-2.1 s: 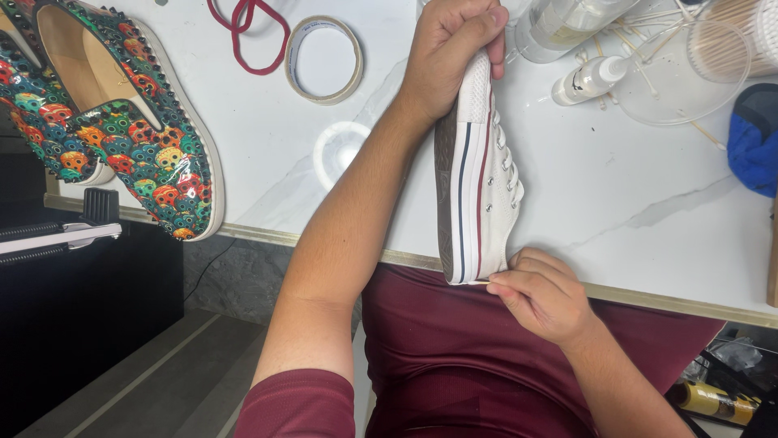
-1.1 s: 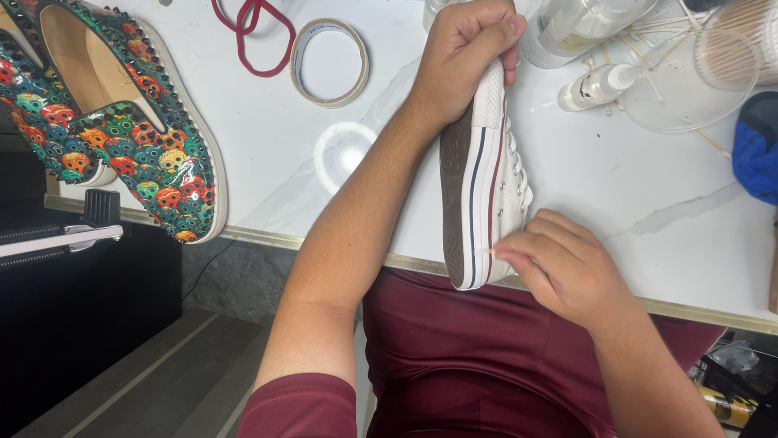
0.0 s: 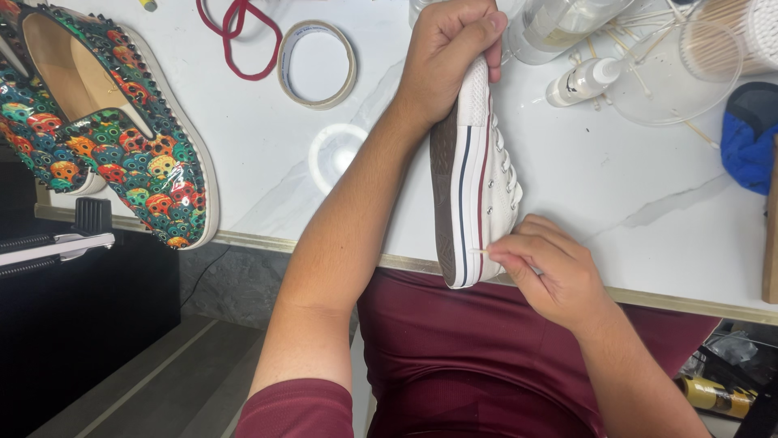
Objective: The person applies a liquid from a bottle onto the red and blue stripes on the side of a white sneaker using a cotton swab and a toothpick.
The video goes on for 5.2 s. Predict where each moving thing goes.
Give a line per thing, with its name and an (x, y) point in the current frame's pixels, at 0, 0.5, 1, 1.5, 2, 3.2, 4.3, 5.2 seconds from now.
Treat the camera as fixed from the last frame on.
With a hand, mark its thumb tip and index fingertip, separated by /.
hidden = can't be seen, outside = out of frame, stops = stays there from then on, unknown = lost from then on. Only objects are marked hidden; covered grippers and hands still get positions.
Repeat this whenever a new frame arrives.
white sneaker with red and blue stripes: (474, 176) (474, 173) (474, 172) (474, 171) (474, 172) (473, 176) (468, 197) (466, 196)
wooden cotton swab: (498, 253) (494, 278) (488, 286) (489, 283) (493, 281) (563, 175) (552, 93) (536, 64)
small clear dropper bottle with label: (582, 82) (582, 82) (582, 82) (582, 82) (582, 82) (582, 82) (582, 82) (618, 111)
left hand: (497, 18)/(494, 58) (496, 16)/(493, 57) (496, 16)/(492, 57) (496, 13)/(494, 56) (496, 17)/(493, 58) (514, 39)/(498, 68) (544, 98)/(542, 80) (513, 76)/(504, 62)
right hand: (495, 256)/(496, 247) (492, 281)/(495, 272) (486, 289)/(490, 281) (488, 285)/(492, 278) (489, 282)/(492, 274) (572, 179)/(566, 187) (565, 120)/(613, 106) (590, 129)/(633, 94)

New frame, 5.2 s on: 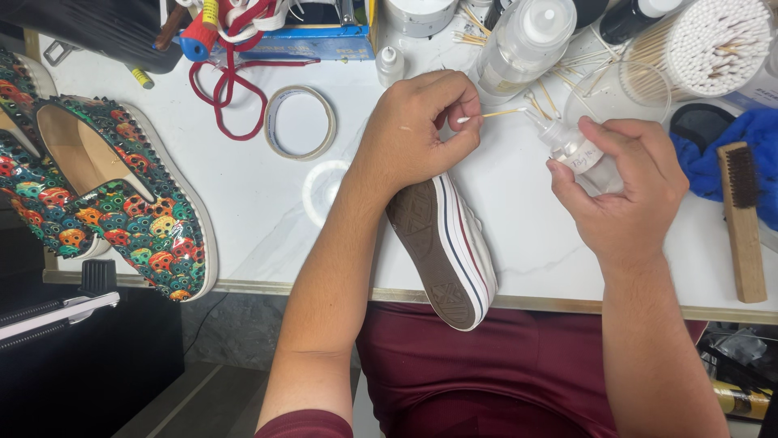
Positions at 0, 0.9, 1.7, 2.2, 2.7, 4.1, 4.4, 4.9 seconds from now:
wooden cotton swab: (494, 114) (495, 115) (494, 117) (503, 123) (539, 153) (471, 212) (472, 214) (471, 202)
small clear dropper bottle with label: (574, 148) (575, 149) (560, 129) (541, 109) stops
left hand: (475, 126)/(465, 115) (476, 126)/(468, 115) (474, 126)/(470, 115) (483, 135)/(478, 122) (492, 119)/(470, 113) (460, 94)/(472, 125) (464, 97)/(469, 125) (467, 100)/(468, 125)
right hand: (553, 164)/(584, 133) (555, 163)/(585, 133) (545, 138)/(590, 113) (531, 149)/(549, 141) (527, 160)/(533, 154) (476, 215)/(472, 205) (474, 214)/(473, 208) (472, 204)/(474, 193)

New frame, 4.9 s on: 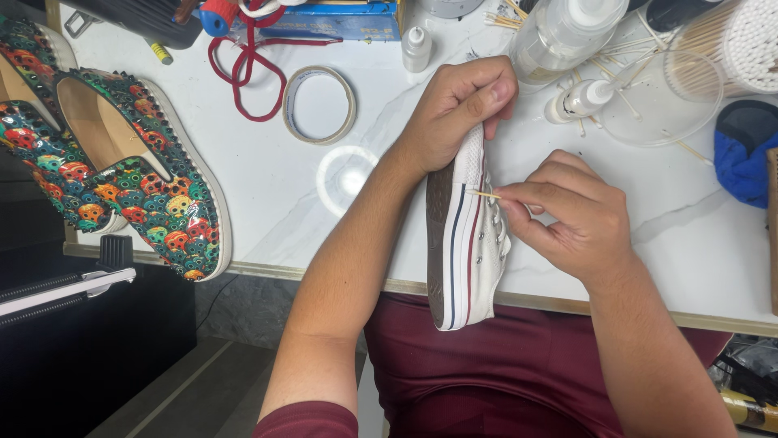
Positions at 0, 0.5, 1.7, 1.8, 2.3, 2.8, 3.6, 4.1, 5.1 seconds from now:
white sneaker with red and blue stripes: (466, 225) (463, 226) (466, 224) (466, 224) (466, 224) (467, 224) (496, 184) (455, 233) (433, 213)
wooden cotton swab: (497, 196) (498, 213) (495, 252) (496, 233) (500, 253) (505, 293) (568, 238) (547, 181) (526, 194)
left hand: (502, 87)/(499, 115) (507, 84)/(504, 114) (528, 101)/(501, 115) (526, 101)/(501, 114) (526, 98)/(502, 113) (523, 99)/(500, 113) (449, 34)/(465, 60) (362, 200)/(359, 211) (469, 173)/(464, 170)
right hand: (498, 198)/(501, 186) (502, 216)/(498, 207) (500, 258)/(498, 250) (503, 240)/(505, 233) (496, 262)/(498, 253) (504, 302)/(500, 290) (580, 250)/(577, 247) (554, 190)/(550, 191) (534, 194)/(534, 189)

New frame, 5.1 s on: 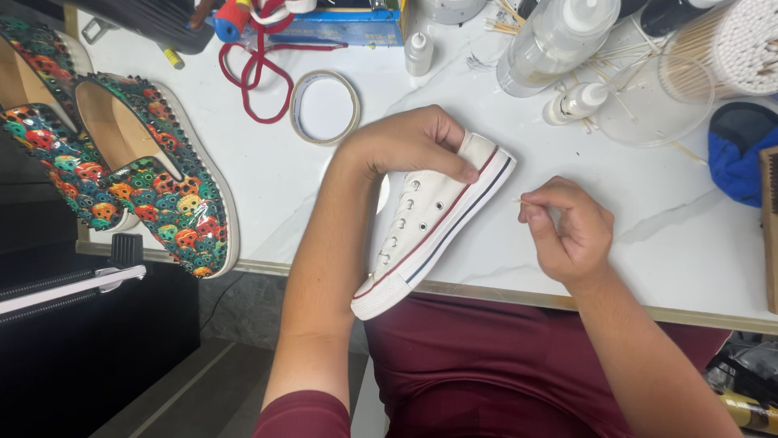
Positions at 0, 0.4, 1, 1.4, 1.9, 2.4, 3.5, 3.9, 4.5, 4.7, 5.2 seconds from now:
wooden cotton swab: (525, 203) (519, 206) (514, 202) (511, 205) (499, 210) (496, 220) (467, 272) (460, 278) (469, 279) (460, 286) (453, 294)
left hand: (469, 183)/(464, 180) (479, 158)/(479, 158) (479, 158)/(476, 159) (479, 157)/(478, 159) (478, 158)/(477, 157) (476, 159)/(478, 156) (481, 160)/(481, 157) stops
right hand: (533, 203)/(533, 198) (512, 200)/(517, 197) (507, 196)/(510, 192) (504, 196)/(507, 195) (498, 200)/(498, 196) (490, 218)/(486, 213) (466, 266)/(460, 260) (459, 280)/(457, 272) (463, 278)/(460, 272) (460, 286)/(459, 277) (453, 290)/(452, 279)

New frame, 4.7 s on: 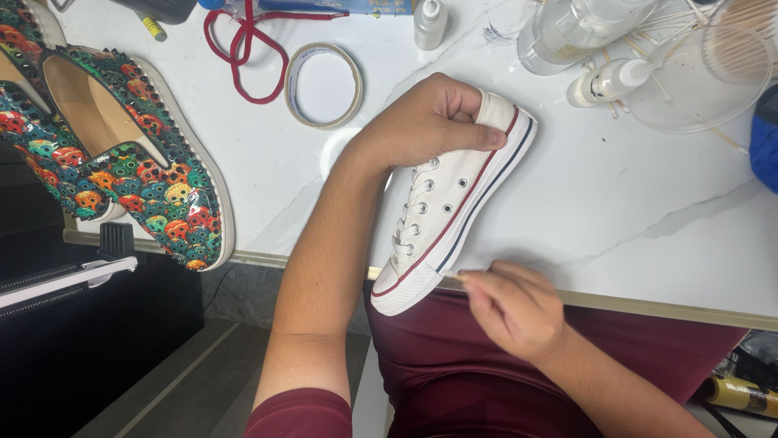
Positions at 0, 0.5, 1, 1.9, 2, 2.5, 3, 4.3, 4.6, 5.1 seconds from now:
white sneaker with red and blue stripes: (451, 202) (452, 201) (450, 201) (444, 215) (443, 215) (443, 215) (442, 215) (460, 221) (495, 242) (495, 242)
wooden cotton swab: (469, 280) (461, 288) (481, 274) (549, 194) (554, 179) (556, 186) (564, 168) hidden hidden hidden
wooden cotton swab: hidden hidden hidden hidden hidden hidden hidden hidden (537, 122) (505, 111)
left hand: (503, 142)/(499, 139) (503, 142)/(502, 139) (501, 143)/(503, 138) (495, 167)/(498, 168) (494, 167)/(496, 169) (495, 166)/(501, 165) (494, 167)/(497, 169) (512, 116)/(486, 118) (534, 149)/(541, 92) (525, 120)/(526, 108)
right hand: (468, 280)/(468, 271) (461, 283)/(461, 273) (471, 270)/(472, 263) (543, 190)/(545, 184) (550, 179)/(551, 175) (547, 180)/(547, 173) (567, 174)/(562, 163) outside (568, 139)/(569, 130) (548, 136)/(553, 134)

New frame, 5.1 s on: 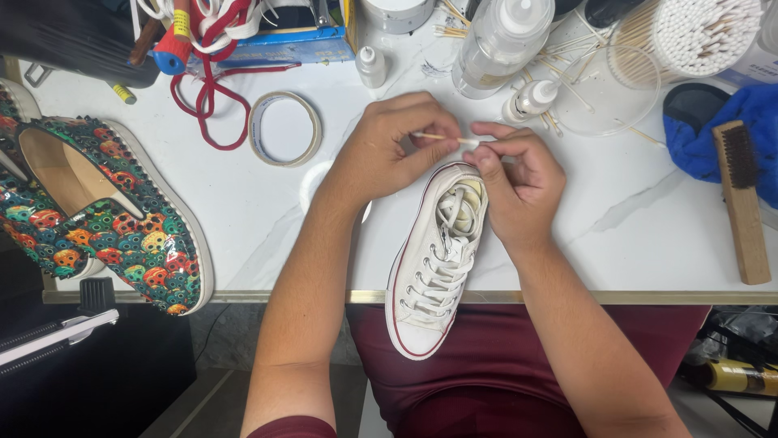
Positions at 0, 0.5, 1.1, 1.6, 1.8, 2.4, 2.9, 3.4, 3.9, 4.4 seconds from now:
white sneaker with red and blue stripes: (436, 259) (436, 259) (436, 259) (436, 259) (436, 259) (436, 259) (436, 259) (413, 247) (410, 234) (407, 237)
wooden cotton swab: (440, 137) (459, 116) (462, 124) (461, 124) (464, 125) (467, 114) (471, 125) (533, 177) (504, 216) (503, 201)
small clear dropper bottle with label: (529, 100) (529, 107) (534, 157) (531, 158) (537, 154) (539, 102) stops
left hand: (456, 144)/(454, 134) (456, 130)/(448, 115) (463, 136)/(450, 124) (465, 137)/(452, 124) (465, 138)/(452, 125) (461, 130)/(456, 113) (470, 135)/(428, 125) (443, 166)/(472, 154) (459, 158)/(467, 153) (449, 163)/(465, 164)
right hand: (483, 155)/(488, 152) (502, 118)/(535, 90) (519, 173)/(540, 140) (517, 172)/(536, 142) (519, 166)/(541, 134) (528, 130)/(565, 104) (469, 153)/(486, 139) (531, 185)/(537, 177) (506, 215)/(507, 211) (502, 202)/(505, 196)

